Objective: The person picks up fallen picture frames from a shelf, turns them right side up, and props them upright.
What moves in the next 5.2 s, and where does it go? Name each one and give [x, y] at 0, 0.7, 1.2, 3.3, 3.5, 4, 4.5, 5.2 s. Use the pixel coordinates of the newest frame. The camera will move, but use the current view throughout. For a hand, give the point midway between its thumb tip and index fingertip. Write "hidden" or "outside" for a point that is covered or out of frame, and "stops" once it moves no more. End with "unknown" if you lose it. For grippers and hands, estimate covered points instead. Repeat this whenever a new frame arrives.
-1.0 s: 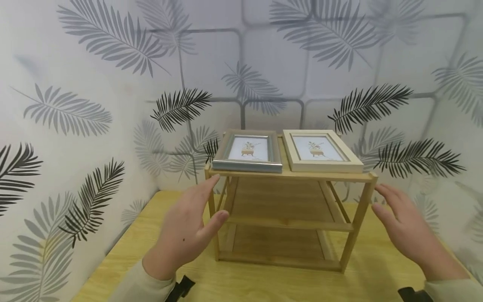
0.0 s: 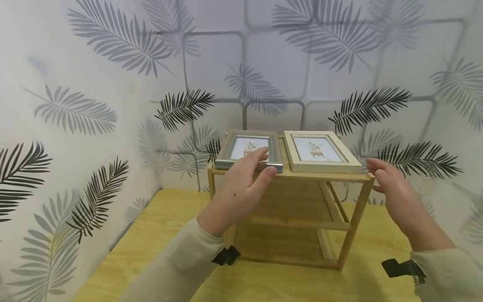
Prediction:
left hand: [271, 156] [288, 143] [294, 141] [298, 144] [297, 144] [297, 145] [295, 151] [294, 157]
right hand: [362, 162] [361, 151] [354, 144] [335, 154] [332, 151] [331, 154] [334, 151] [334, 152]

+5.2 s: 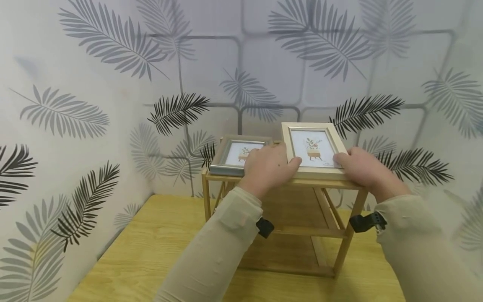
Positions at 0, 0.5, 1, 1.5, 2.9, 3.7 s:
cream picture frame: [313, 149] [314, 147] [315, 144] [315, 139] [317, 132] [322, 129]
left hand: [289, 162] [291, 154] [291, 154] [289, 145] [291, 140] [301, 144]
right hand: [329, 157] [332, 154] [330, 151] [331, 145] [333, 140] [335, 137]

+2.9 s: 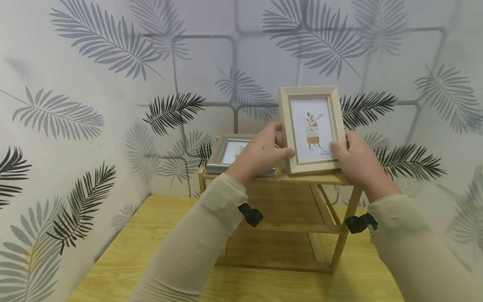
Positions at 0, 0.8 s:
left hand: [287, 139] [297, 142]

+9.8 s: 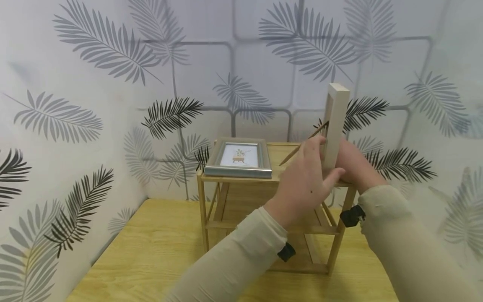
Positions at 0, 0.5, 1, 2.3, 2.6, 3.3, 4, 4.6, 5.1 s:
cream picture frame: [333, 130] [334, 130] [332, 129] [327, 126] [325, 127] [319, 128] [314, 127] [311, 126] [309, 127]
left hand: [327, 154] [326, 161] [321, 161] [307, 156] [301, 155] [290, 150] [282, 146] [279, 140] [278, 142]

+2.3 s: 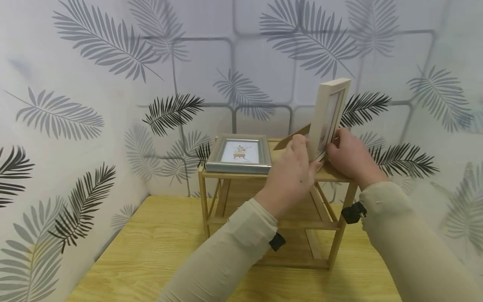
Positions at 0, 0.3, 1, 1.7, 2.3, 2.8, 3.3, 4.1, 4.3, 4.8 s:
cream picture frame: [328, 122] [327, 124] [320, 124] [315, 123] [312, 123] stops
left hand: [308, 152] [302, 151] [291, 147] [283, 142] [280, 136] [279, 139] [280, 142] [278, 139] [279, 141] [277, 134]

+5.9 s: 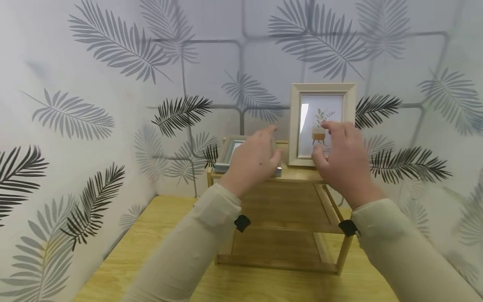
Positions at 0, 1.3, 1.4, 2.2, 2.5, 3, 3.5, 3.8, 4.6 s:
silver-gray picture frame: [249, 155] [249, 155] [249, 155] [248, 154] [247, 155] [248, 154] [248, 151] [248, 148] [247, 142]
left hand: [277, 138] [233, 137] [231, 139] [229, 154] [229, 153] [229, 150] [227, 144] [226, 142] [223, 138]
right hand: [315, 136] [270, 152] [269, 152] [270, 161] [270, 161] [269, 158] [269, 154] [269, 151] [272, 148]

